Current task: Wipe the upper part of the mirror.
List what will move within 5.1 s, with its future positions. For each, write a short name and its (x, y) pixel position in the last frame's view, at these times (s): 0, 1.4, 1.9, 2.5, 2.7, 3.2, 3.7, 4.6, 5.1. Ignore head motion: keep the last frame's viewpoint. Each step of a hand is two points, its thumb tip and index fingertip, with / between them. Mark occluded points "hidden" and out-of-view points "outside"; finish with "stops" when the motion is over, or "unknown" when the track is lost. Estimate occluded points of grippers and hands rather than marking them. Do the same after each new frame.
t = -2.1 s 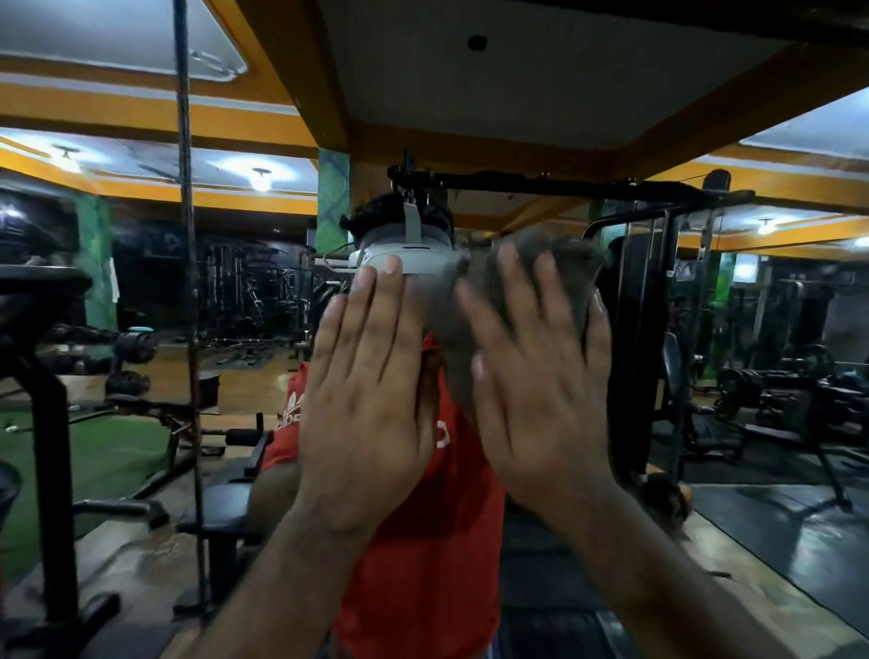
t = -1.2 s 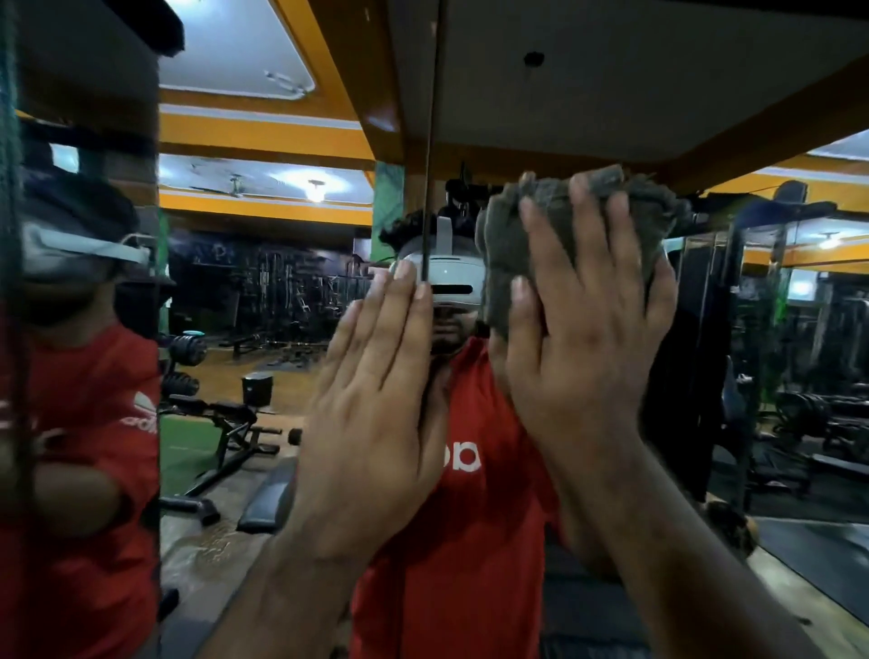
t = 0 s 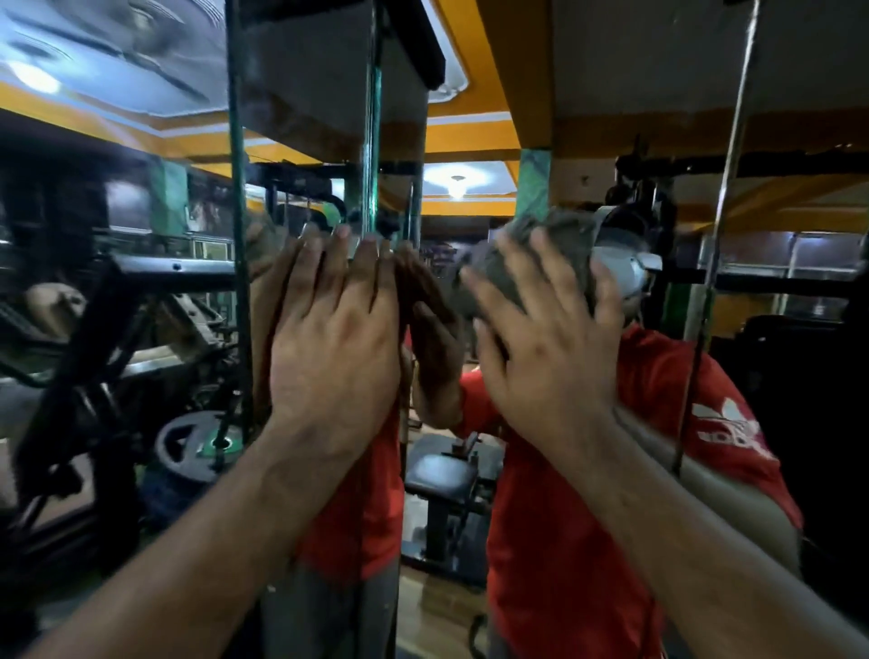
dark grey-green cloth: (527, 269) (567, 410) (641, 393) (715, 366) (793, 394) outside outside outside outside
left hand: (389, 311)/(370, 248) (438, 407)/(442, 335) (524, 388)/(531, 329) (587, 377)/(596, 313) (607, 381)/(614, 314) (750, 398)/(768, 325) outside outside outside
right hand: (488, 316)/(480, 266) (512, 437)/(526, 387) (580, 416)/(594, 360) (644, 391)/(673, 327) (723, 402)/(753, 350) (805, 442)/(843, 369) outside outside outside

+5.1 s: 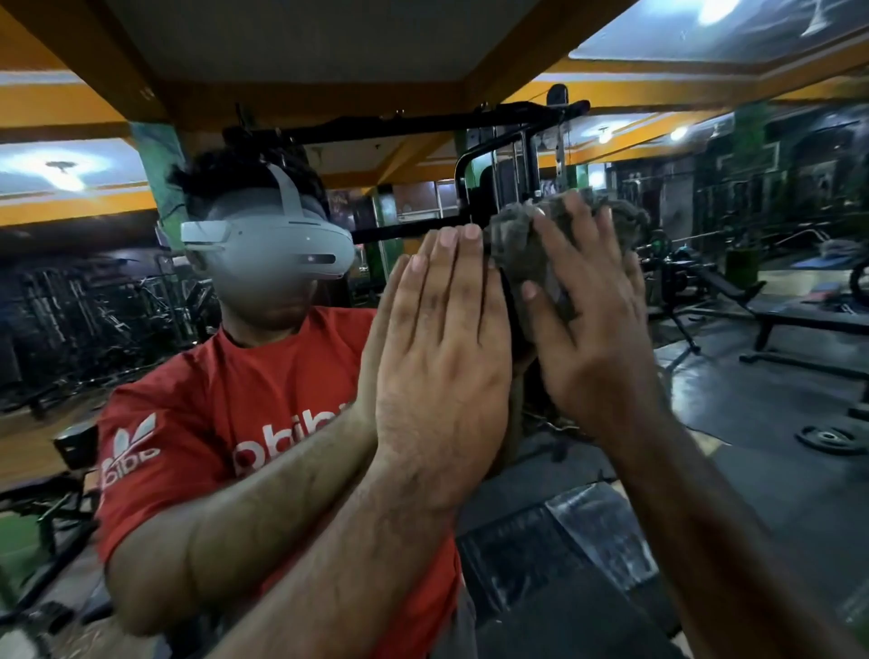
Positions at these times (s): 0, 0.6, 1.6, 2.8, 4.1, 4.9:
dark grey-green cloth: (568, 255) (606, 275) (747, 217) (828, 239) outside outside
left hand: (484, 314)/(475, 239) (514, 298)/(506, 230) (659, 258)/(661, 201) (806, 231)/(794, 190) outside outside
right hand: (535, 283)/(547, 202) (592, 292)/(596, 231) (719, 241)/(732, 185) (790, 279)/(802, 231) outside outside

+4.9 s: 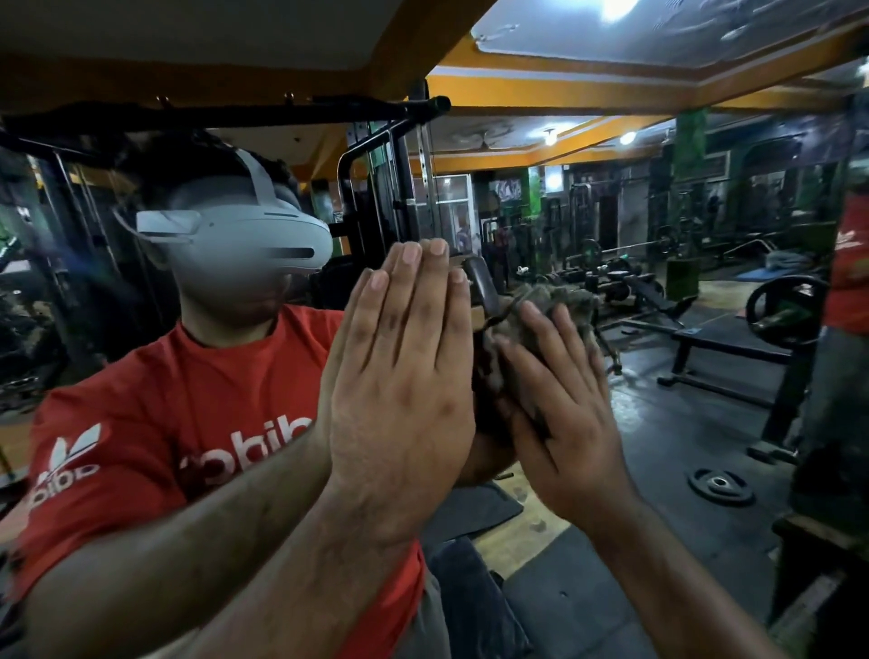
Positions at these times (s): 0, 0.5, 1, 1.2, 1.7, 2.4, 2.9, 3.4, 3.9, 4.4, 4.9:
dark grey-green cloth: (540, 340) (656, 264) (695, 311) (716, 262) (765, 270) (827, 245) (839, 239) (861, 228) outside outside outside
left hand: (446, 329)/(442, 253) (590, 306)/(583, 244) (651, 307)/(649, 248) (678, 296)/(669, 240) (737, 267)/(730, 217) (795, 251)/(792, 212) (821, 247)/(814, 211) (834, 242)/(829, 206) (866, 239)/outside outside outside
right hand: (511, 386)/(511, 320) (630, 293)/(644, 234) (661, 350)/(664, 296) (692, 285)/(704, 235) (744, 299)/(750, 253) (806, 276)/(814, 229) (818, 278)/(818, 230) (842, 248)/(857, 207) (865, 263)/(868, 224) outside outside

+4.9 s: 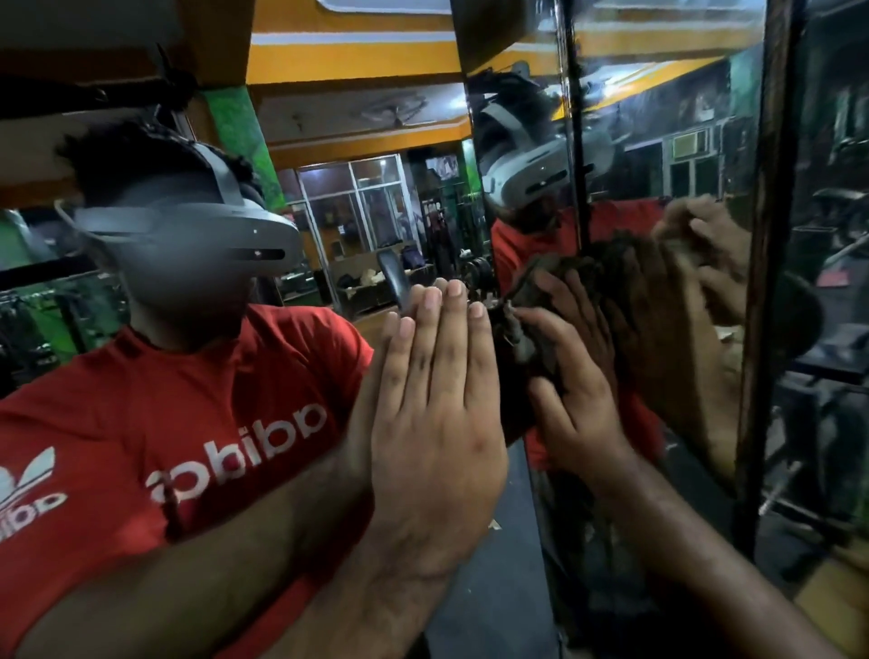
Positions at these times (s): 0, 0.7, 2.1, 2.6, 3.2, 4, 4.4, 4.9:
dark grey-green cloth: (543, 333) (516, 393) (282, 491) (101, 620) outside outside hidden hidden
left hand: (472, 372)/(461, 292) (444, 439)/(408, 375) (24, 639)/outside outside outside outside unknown
right hand: (521, 368)/(509, 309) (509, 416)/(518, 357) (232, 544)/(250, 456) outside/(39, 612) outside outside unknown

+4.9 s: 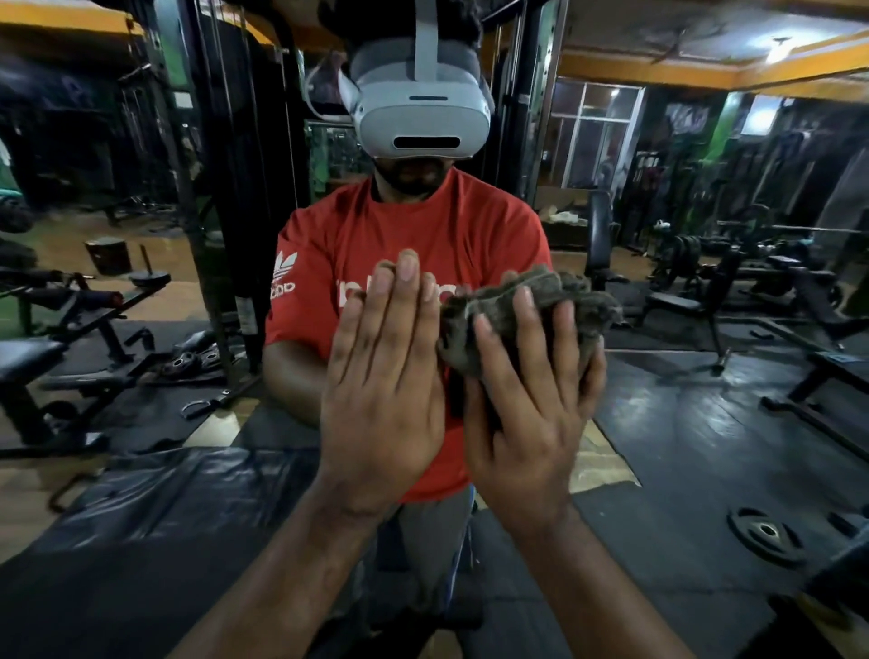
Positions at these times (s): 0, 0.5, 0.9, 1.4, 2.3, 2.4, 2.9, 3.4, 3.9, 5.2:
dark grey-green cloth: (530, 323) (459, 309) (341, 257) (246, 351) outside outside outside outside outside outside
left hand: (420, 344)/(420, 274) (323, 343)/(305, 274) (199, 335)/(145, 261) (55, 337)/outside outside outside outside outside outside outside
right hand: (485, 361)/(496, 311) (406, 333)/(444, 276) (290, 295)/(318, 231) (212, 384)/(223, 325) outside outside outside outside outside outside

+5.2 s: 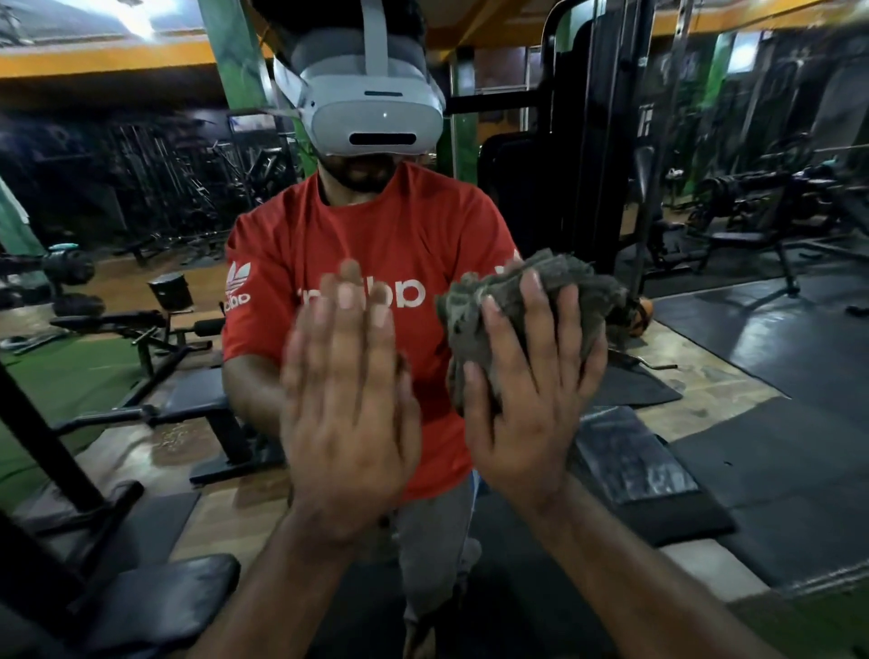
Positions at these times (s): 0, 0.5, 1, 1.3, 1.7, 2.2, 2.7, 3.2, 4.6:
dark grey-green cloth: (530, 315) (430, 317) (247, 305) (125, 329) outside outside outside outside outside
left hand: (395, 359)/(364, 296) (273, 363)/(220, 297) (125, 393)/(85, 315) outside outside outside outside outside outside
right hand: (473, 356)/(494, 296) (401, 357)/(408, 286) (219, 346)/(223, 271) (99, 349)/(117, 270) outside outside outside outside outside

